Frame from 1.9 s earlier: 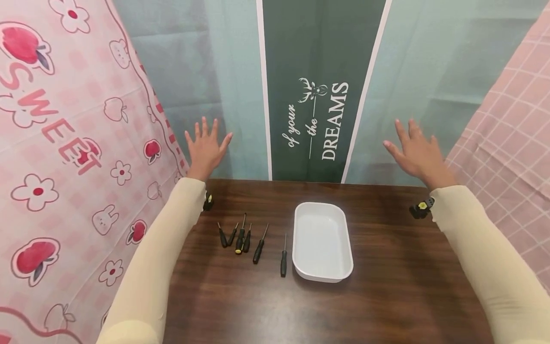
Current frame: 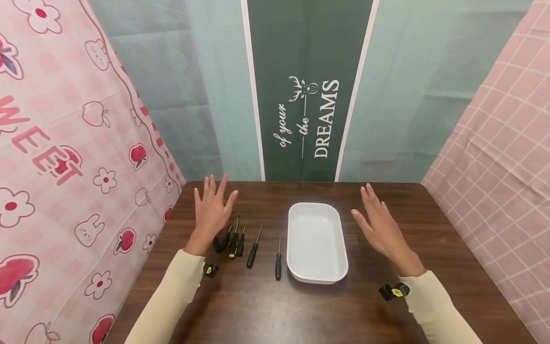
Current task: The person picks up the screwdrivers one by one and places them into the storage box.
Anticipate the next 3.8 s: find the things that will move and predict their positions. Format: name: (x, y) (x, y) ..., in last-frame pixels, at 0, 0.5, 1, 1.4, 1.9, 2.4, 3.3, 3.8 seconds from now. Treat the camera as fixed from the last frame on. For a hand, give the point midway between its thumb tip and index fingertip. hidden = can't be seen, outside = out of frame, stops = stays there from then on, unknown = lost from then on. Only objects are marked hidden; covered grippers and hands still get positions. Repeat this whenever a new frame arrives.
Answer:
right hand: (367, 202) (354, 219) (350, 227) (349, 233) stops

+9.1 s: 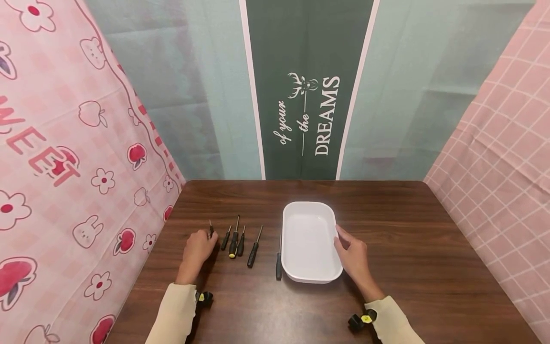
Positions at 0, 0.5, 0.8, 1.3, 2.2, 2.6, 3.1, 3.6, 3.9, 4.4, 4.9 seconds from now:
small black screwdriver: (211, 232) (215, 228) (215, 227) (217, 226) (220, 224) (222, 225) (226, 225) (232, 225) (237, 225) (240, 225) (245, 225)
left hand: (215, 241) (218, 238) (219, 237) (220, 236) (223, 234) (226, 235) (230, 237) (237, 236) (241, 237) (246, 236) (250, 237)

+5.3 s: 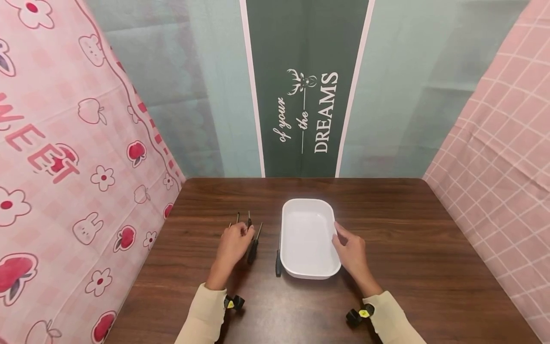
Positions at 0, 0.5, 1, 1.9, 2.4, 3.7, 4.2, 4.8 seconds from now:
small black screwdriver: (249, 223) (254, 221) (256, 220) (260, 221) (269, 225) (283, 225) (290, 224) (294, 224)
left hand: (254, 234) (258, 233) (261, 233) (265, 234) (273, 238) (288, 237) (294, 237) (298, 237)

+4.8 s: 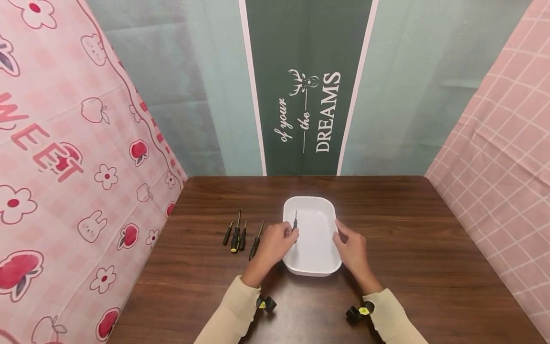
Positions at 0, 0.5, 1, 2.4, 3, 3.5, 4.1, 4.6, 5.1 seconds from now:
small black screwdriver: (295, 223) (297, 224) (301, 228) (302, 232) stops
left hand: (299, 236) (301, 237) (305, 242) (307, 246) stops

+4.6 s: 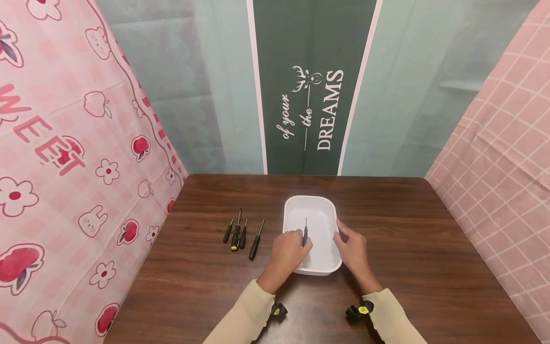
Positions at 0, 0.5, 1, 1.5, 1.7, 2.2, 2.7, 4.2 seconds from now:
small black screwdriver: (305, 232) (307, 231) (307, 233) (307, 234) (307, 235) (308, 238) (308, 242) (309, 246)
left hand: (309, 244) (311, 244) (311, 244) (312, 245) (312, 246) (312, 249) (312, 253) (311, 257)

